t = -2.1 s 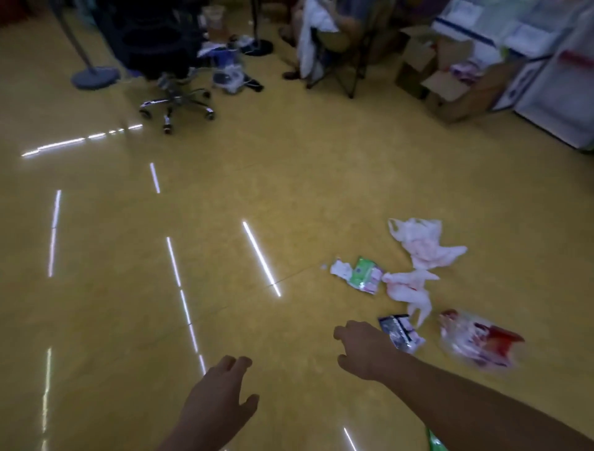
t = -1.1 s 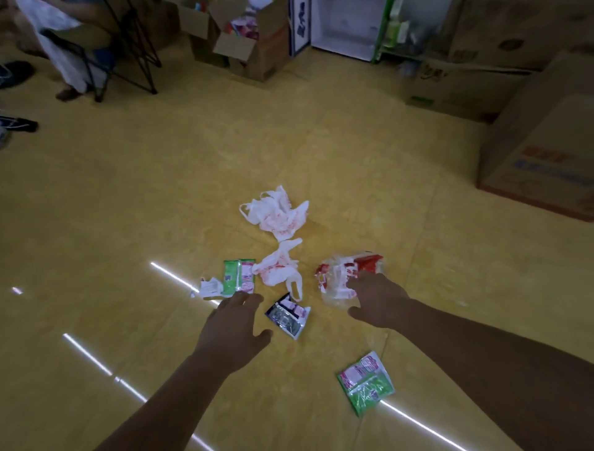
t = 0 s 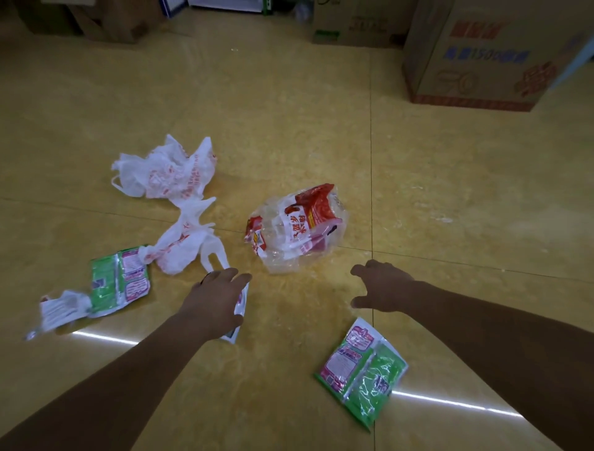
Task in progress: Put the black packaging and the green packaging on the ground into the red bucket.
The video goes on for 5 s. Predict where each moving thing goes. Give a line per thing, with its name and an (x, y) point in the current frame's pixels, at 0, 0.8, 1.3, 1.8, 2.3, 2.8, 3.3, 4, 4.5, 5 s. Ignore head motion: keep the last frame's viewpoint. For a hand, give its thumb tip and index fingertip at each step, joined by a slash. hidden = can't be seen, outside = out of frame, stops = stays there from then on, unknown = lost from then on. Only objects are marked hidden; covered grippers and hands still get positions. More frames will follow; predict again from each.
black snack packet: (236, 309) (216, 317) (210, 311) (209, 295) (196, 285) (181, 265) (142, 250) hidden hidden hidden
green snack packet: (362, 373) (365, 358) (362, 352) (348, 326) (323, 294) (295, 273) (279, 254) (238, 125) outside outside
left hand: (240, 317)/(250, 273) (224, 310)/(245, 293) (215, 303)/(229, 288) (208, 288)/(228, 263) (184, 284)/(199, 260) (162, 268)/(175, 239) (93, 255)/(102, 218) unknown
right hand: (350, 304)/(351, 270) (371, 348)/(350, 322) (363, 327)/(357, 325) (349, 297)/(313, 290) (309, 287)/(309, 291) (279, 279)/(280, 271) (256, 236)/(256, 243) outside unknown

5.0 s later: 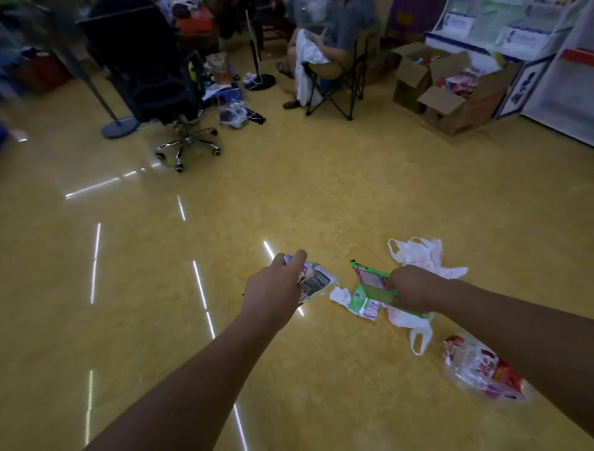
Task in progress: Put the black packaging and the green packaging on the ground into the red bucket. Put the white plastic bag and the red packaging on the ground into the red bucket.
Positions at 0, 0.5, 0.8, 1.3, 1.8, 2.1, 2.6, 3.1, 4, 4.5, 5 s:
black snack packet: (310, 281) (183, 326) (53, 396) outside outside outside outside outside hidden hidden hidden
green snack packet: (384, 289) (258, 298) (140, 356) outside outside outside outside outside outside hidden hidden
left hand: (295, 279)/(299, 257) (173, 335)/(168, 305) (41, 404)/(34, 379) outside outside outside outside outside outside (73, 382)/(66, 352) (214, 298)/(203, 259)
right hand: (393, 299)/(394, 294) (294, 301)/(292, 293) (203, 323)/(192, 322) (34, 420)/(33, 426) outside outside outside outside outside (133, 379)/(155, 345) (269, 323)/(289, 293)

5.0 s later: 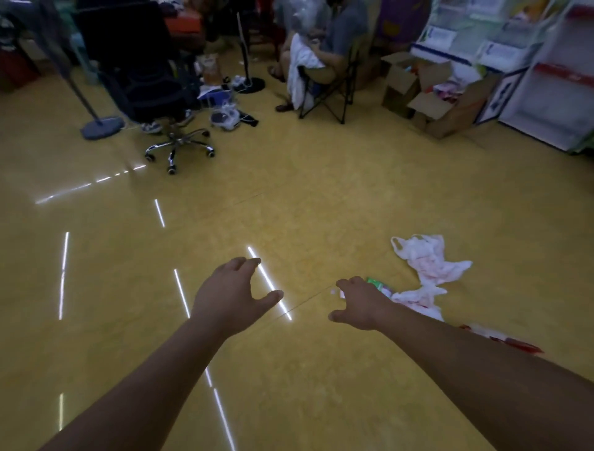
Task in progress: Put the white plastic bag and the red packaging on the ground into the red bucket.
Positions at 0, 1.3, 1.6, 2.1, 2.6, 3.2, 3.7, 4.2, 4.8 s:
small white plastic bag: (420, 300) (420, 300) (420, 300) (420, 300) (420, 300) (416, 302) (420, 299) (442, 304) (470, 276)
red and clear plastic packaging: (499, 338) (499, 338) (499, 338) (499, 338) (499, 338) (498, 345) (504, 337) (526, 313) (554, 262)
left hand: (283, 290)/(260, 253) (531, 248)/(526, 224) (511, 254)/(514, 232) (480, 290)/(488, 269) (454, 326)/(449, 320) (439, 330)/(439, 321) (446, 313)/(446, 311) (465, 288)/(465, 286) (489, 241)/(490, 243)
right hand: (326, 316)/(337, 285) outside outside (549, 329)/(564, 322) (504, 348)/(506, 350) (503, 350)/(500, 337) (517, 338)/(511, 335) (547, 317)/(537, 314) (568, 260)/(554, 256)

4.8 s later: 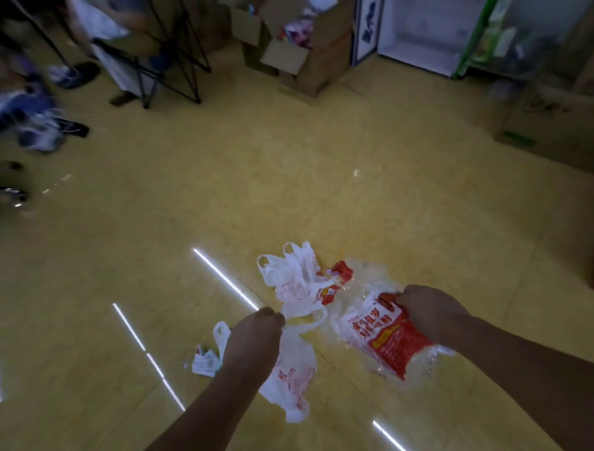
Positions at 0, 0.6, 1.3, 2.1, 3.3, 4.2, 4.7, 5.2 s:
small white plastic bag: (283, 364) (140, 415) outside hidden hidden hidden outside outside
red and clear plastic packaging: (381, 325) (287, 335) outside hidden hidden hidden outside outside
left hand: (273, 329)/(282, 326) (104, 385)/(127, 352) unknown
right hand: (401, 313)/(390, 303) (317, 297)/(292, 259) outside unknown

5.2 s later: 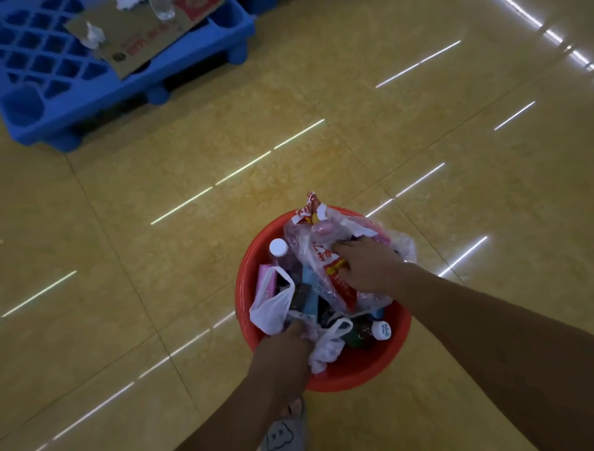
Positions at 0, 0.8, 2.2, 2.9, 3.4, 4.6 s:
small white plastic bag: (297, 327) (300, 325) (326, 326) (312, 323) (316, 325) hidden
red and clear plastic packaging: (343, 259) (338, 250) (343, 234) (313, 236) (318, 237) hidden
left hand: (311, 358)/(311, 345) (317, 351)/(315, 334) (318, 291)/(311, 289) (298, 310)/(303, 286) (299, 313)/(304, 299) unknown
right hand: (339, 264)/(329, 244) (318, 257)/(318, 236) (348, 279)/(338, 217) (310, 253)/(315, 254) (319, 254)/(313, 247) unknown

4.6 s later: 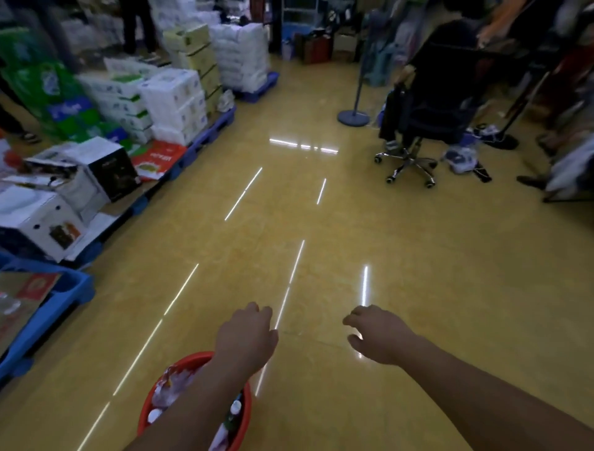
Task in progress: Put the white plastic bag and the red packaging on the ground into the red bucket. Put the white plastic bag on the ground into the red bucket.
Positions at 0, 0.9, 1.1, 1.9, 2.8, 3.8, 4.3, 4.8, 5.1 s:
left hand: (276, 326)/(269, 314) outside outside outside outside outside outside (581, 425)/outside (528, 429)/(547, 419)
right hand: (347, 334)/(341, 317) outside outside outside outside outside outside outside outside

